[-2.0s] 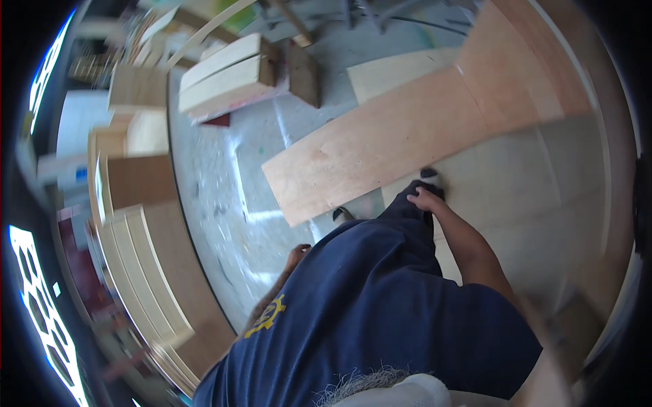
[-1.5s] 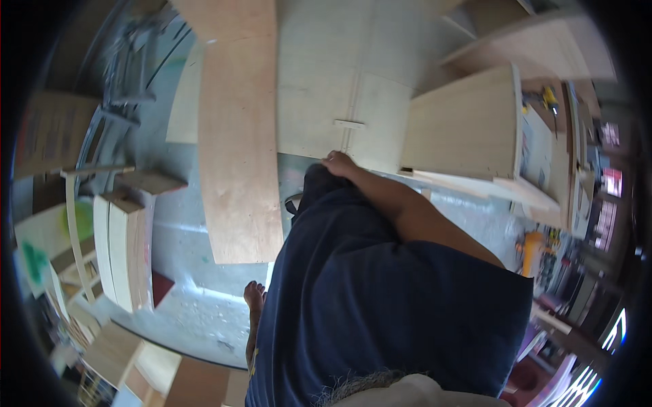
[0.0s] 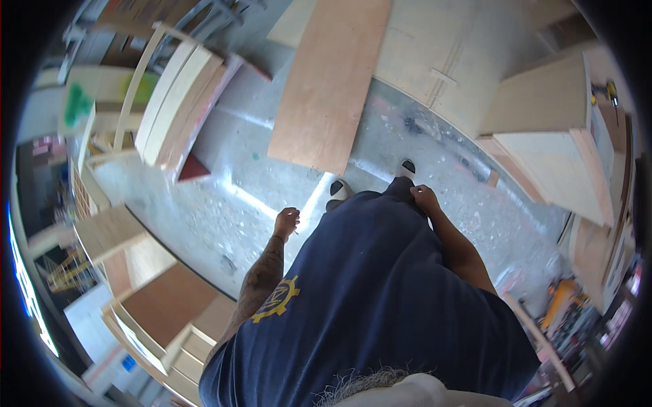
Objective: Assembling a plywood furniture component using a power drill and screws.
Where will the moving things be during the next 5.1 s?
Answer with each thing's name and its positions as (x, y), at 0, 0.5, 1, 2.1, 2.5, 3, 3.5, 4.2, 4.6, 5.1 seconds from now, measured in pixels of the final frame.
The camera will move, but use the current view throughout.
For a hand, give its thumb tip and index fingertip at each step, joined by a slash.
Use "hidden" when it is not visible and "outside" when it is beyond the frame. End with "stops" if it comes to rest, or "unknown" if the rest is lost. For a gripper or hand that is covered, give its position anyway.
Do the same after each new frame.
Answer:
long L-shaped plywood panel assembly: (332, 71) (332, 71) (332, 71) (332, 71) (332, 71) (332, 71) (332, 71) outside outside outside
left hand: (298, 209)/(298, 208) (296, 221)/(297, 223) (296, 187)/(298, 187) (304, 162)/(308, 162) (305, 166)/(309, 167) (296, 164)/(301, 165) (272, 122)/(276, 121) (236, 14)/(246, 16) (197, 9)/(209, 6) outside
right hand: (411, 184)/(415, 187) (395, 183)/(400, 184) (383, 189)/(391, 191) (353, 225)/(379, 221) (357, 224)/(382, 219) (358, 216)/(380, 213) (361, 199)/(371, 201) (344, 31)/(383, 10) (285, 12)/outside outside

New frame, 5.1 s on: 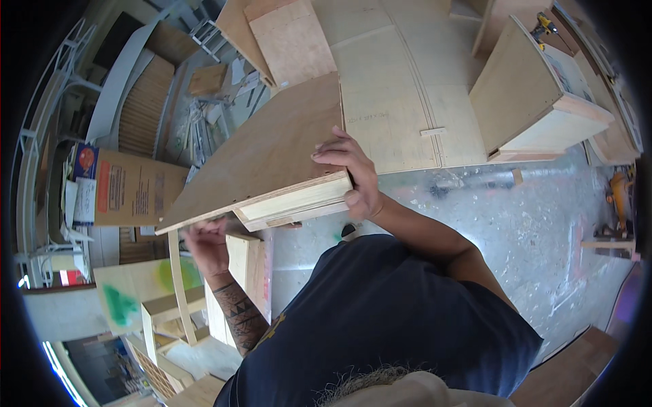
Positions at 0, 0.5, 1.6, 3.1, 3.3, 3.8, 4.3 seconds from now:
long L-shaped plywood panel assembly: (285, 142) (289, 124) (294, 125) (248, 81) (241, 63) (234, 38) (231, 28)
left hand: (182, 234)/(197, 222) (148, 210)/(155, 181) (128, 225)/(145, 192) (88, 181)/(101, 152) (97, 148)/(109, 134) (285, 174)/(291, 174) (300, 187)/(303, 191)
right hand: (346, 194)/(320, 156) (358, 155)/(319, 114) (416, 200)/(338, 100) (198, 65)/(217, 22) outside outside unknown

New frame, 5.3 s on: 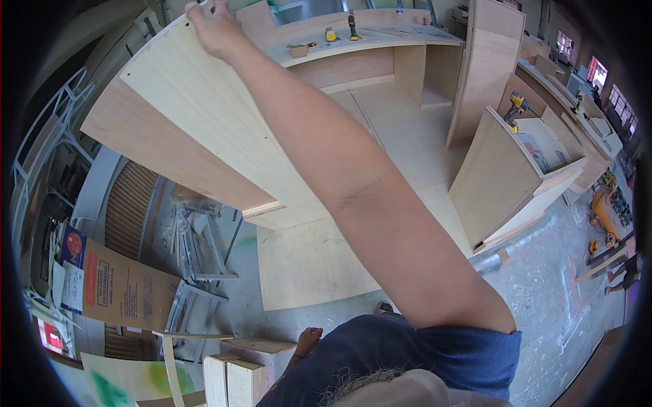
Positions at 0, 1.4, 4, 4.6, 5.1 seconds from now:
long L-shaped plywood panel assembly: (224, 153) (230, 132) (218, 181) (182, 355) (221, 406)
right hand: (192, 5)/(221, 3) outside (226, 5)/outside (293, 401)/(278, 293) outside

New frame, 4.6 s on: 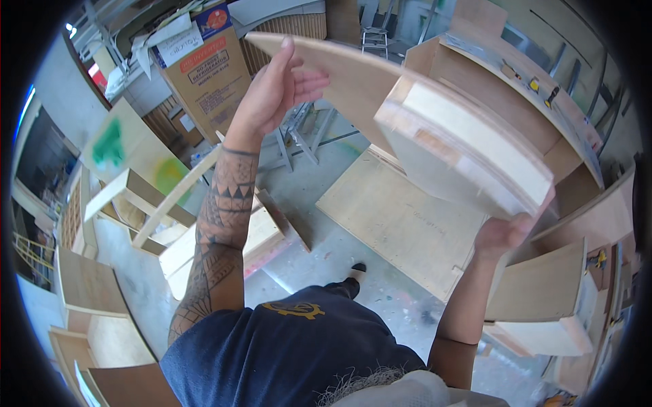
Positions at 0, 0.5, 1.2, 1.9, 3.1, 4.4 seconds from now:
long L-shaped plywood panel assembly: (407, 127) (341, 209) (249, 211) (274, 211) (282, 213) (243, 229)
left hand: (286, 39)/(310, 54) (241, 124)/(260, 135) (198, 176)/(207, 176) (203, 190)/(209, 190) (202, 195)/(207, 190) (204, 260)/(218, 265)
right hand: (535, 217)/(539, 163) (342, 312)/(433, 269) (232, 295)/(242, 276) (275, 311)/(294, 301) (294, 345)/(301, 350) (287, 375)/(294, 377)

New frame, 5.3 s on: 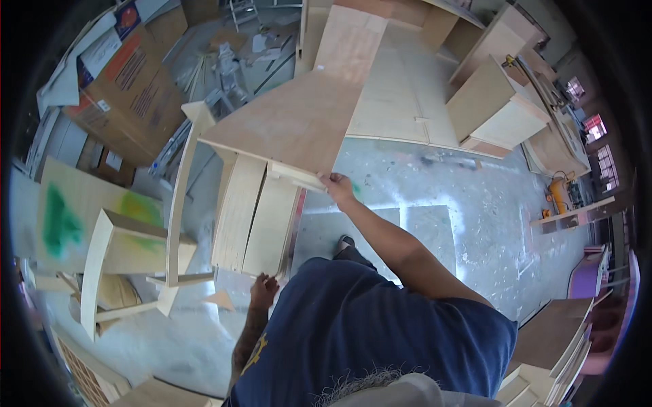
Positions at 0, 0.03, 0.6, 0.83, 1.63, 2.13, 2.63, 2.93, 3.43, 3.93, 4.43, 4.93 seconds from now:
left hand: (258, 269)/(267, 270) (261, 271)/(269, 272) (264, 259)/(269, 258) (266, 264)/(271, 264) (265, 296)/(270, 299) (267, 302)/(270, 305) (263, 300)/(267, 303) (265, 304)/(269, 307) (270, 298)/(274, 300) (272, 297)/(276, 303) (274, 295)/(276, 298) (275, 295)/(278, 297)
right hand: (318, 172)/(322, 174) (319, 173)/(323, 176) (324, 164)/(326, 170) (322, 165)/(327, 173) (331, 169)/(328, 174) (331, 162)/(332, 173) (323, 163)/(321, 172) (336, 169)/(329, 175) (327, 168)/(332, 173) stops

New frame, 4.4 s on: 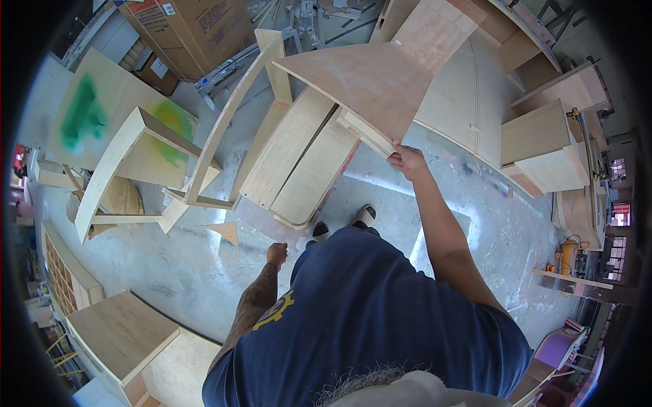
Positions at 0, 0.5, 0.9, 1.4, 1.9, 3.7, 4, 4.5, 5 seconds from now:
long L-shaped plywood panel assembly: (375, 81) (375, 81) (373, 81) (359, 79) stops
left hand: (289, 242)/(290, 245) (290, 242)/(292, 245) (287, 242)/(287, 245) (293, 237)/(294, 243) (347, 214)/(341, 212) (464, 86)/(461, 86) (480, 73)/(476, 75) (469, 68)/(468, 70) (489, 163)/(488, 169)
right hand: (394, 137)/(395, 146) (394, 140)/(395, 146) (393, 140)/(394, 146) (402, 148)/(396, 154) (444, 220)/(438, 225) (590, 79)/(588, 75) (587, 67)/(585, 63) (532, 62)/(529, 62) (513, 110)/(508, 107)

